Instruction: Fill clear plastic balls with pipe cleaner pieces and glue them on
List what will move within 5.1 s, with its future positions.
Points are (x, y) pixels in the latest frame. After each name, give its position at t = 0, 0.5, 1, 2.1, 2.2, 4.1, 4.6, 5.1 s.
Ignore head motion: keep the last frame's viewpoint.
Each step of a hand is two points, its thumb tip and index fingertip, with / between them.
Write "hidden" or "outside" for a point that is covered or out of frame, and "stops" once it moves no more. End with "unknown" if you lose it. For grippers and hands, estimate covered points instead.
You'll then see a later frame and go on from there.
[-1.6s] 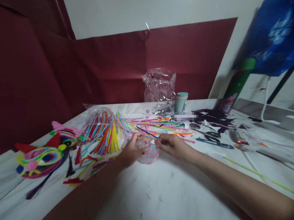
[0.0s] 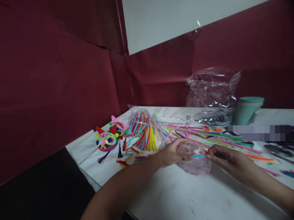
clear pinkish plastic ball: (194, 157) (196, 155) (195, 155) (212, 122) (212, 123) (202, 131) stops
pipe cleaner lion head with red ears: (106, 141) (106, 141) (106, 141) (106, 141) (106, 141) (106, 142) (148, 137) (239, 188)
left hand: (196, 160)/(192, 142) (192, 153)/(191, 138) (195, 157)/(190, 138) (212, 130)/(207, 115) (213, 132)/(209, 117) (113, 144)/(105, 134) (154, 148)/(138, 123) outside/(208, 157)
right hand: (207, 155)/(213, 162) (207, 150)/(215, 157) (210, 152)/(210, 155) outside outside (268, 184)/(252, 171) (279, 187)/(264, 178) (246, 208)/(239, 170)

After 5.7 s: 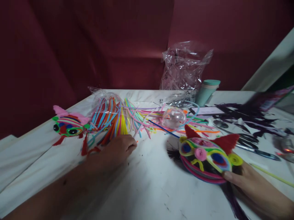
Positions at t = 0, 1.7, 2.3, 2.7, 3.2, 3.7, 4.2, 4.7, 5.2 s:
pipe cleaner lion head with red ears: (205, 159) hidden (199, 159) (204, 197) (200, 160) (191, 137) (194, 138) stops
small black craft eye with white backing: hidden hidden (148, 90) (142, 139) (169, 142) (175, 140) (211, 166) (212, 173) (212, 173)
left hand: (135, 146)/(136, 151) (142, 99)/(139, 97) (148, 91)/(147, 91) (147, 136)/(146, 136) (172, 141)/(170, 141) (178, 142)/(171, 138) (220, 171)/(204, 160) (217, 179)/(209, 170) (212, 178)/(208, 170)

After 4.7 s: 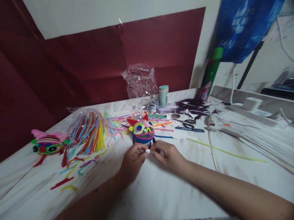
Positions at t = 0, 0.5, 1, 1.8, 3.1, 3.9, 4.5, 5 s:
left hand: (149, 154)/(147, 150) (148, 154)/(148, 151) (143, 150)/(143, 147) (146, 155)/(146, 158) (142, 153)/(146, 152) (141, 148)/(140, 153) (148, 140)/(149, 143) (140, 142)/(141, 143)
right hand: (153, 151)/(152, 155) (153, 152)/(152, 156) (150, 147)/(153, 151) (151, 152)/(147, 154) (149, 148)/(152, 151) (159, 134)/(158, 135) (222, 128)/(223, 127) (224, 126)/(219, 120)

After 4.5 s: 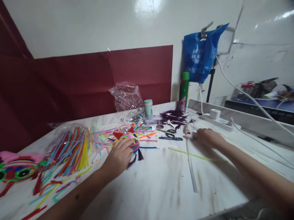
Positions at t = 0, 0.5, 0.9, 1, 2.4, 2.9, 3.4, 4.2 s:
pipe cleaner lion head with red ears: (128, 144) (127, 145) (126, 145) (126, 145) (125, 151) stops
white hot glue gun: (193, 131) (194, 129) (199, 119) (196, 120) (151, 148) (151, 150) stops
left hand: (132, 152)/(133, 155) (126, 156)/(127, 156) (123, 156)/(125, 156) (124, 155)/(126, 156) (123, 162)/(126, 165) (125, 164)/(128, 166) stops
right hand: (197, 136)/(198, 135) (198, 135)/(194, 130) (196, 126)/(195, 127) unknown

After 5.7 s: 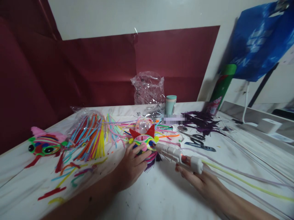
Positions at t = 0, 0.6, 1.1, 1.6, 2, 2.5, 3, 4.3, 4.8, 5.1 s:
white hot glue gun: (182, 158) (184, 156) (207, 151) (224, 146) stops
left hand: (144, 164)/(145, 167) (144, 164)/(146, 167) (144, 163)/(145, 167) (143, 162)/(146, 165) (141, 159)/(143, 161) (141, 159)/(142, 161) (142, 156)/(144, 150) (144, 160)/(151, 160) stops

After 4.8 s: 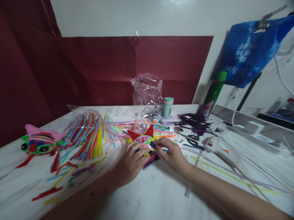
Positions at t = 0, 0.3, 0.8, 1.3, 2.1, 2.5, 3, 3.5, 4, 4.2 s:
left hand: (143, 160)/(150, 158) (144, 160)/(151, 159) (143, 160)/(151, 158) (144, 158)/(145, 146) (143, 155)/(142, 143) (128, 138)/(130, 139) (148, 183)/(148, 188) (146, 174)/(148, 178) (140, 159)/(140, 161) (129, 138)/(127, 136)
right hand: (157, 146)/(154, 147) (156, 149)/(150, 148) (156, 144)/(157, 145) (153, 144)/(158, 147) (156, 150)/(160, 143) (160, 152)/(165, 156) (158, 160)/(161, 165) (161, 161)/(161, 165) (160, 163)/(159, 166) (160, 160)/(159, 162)

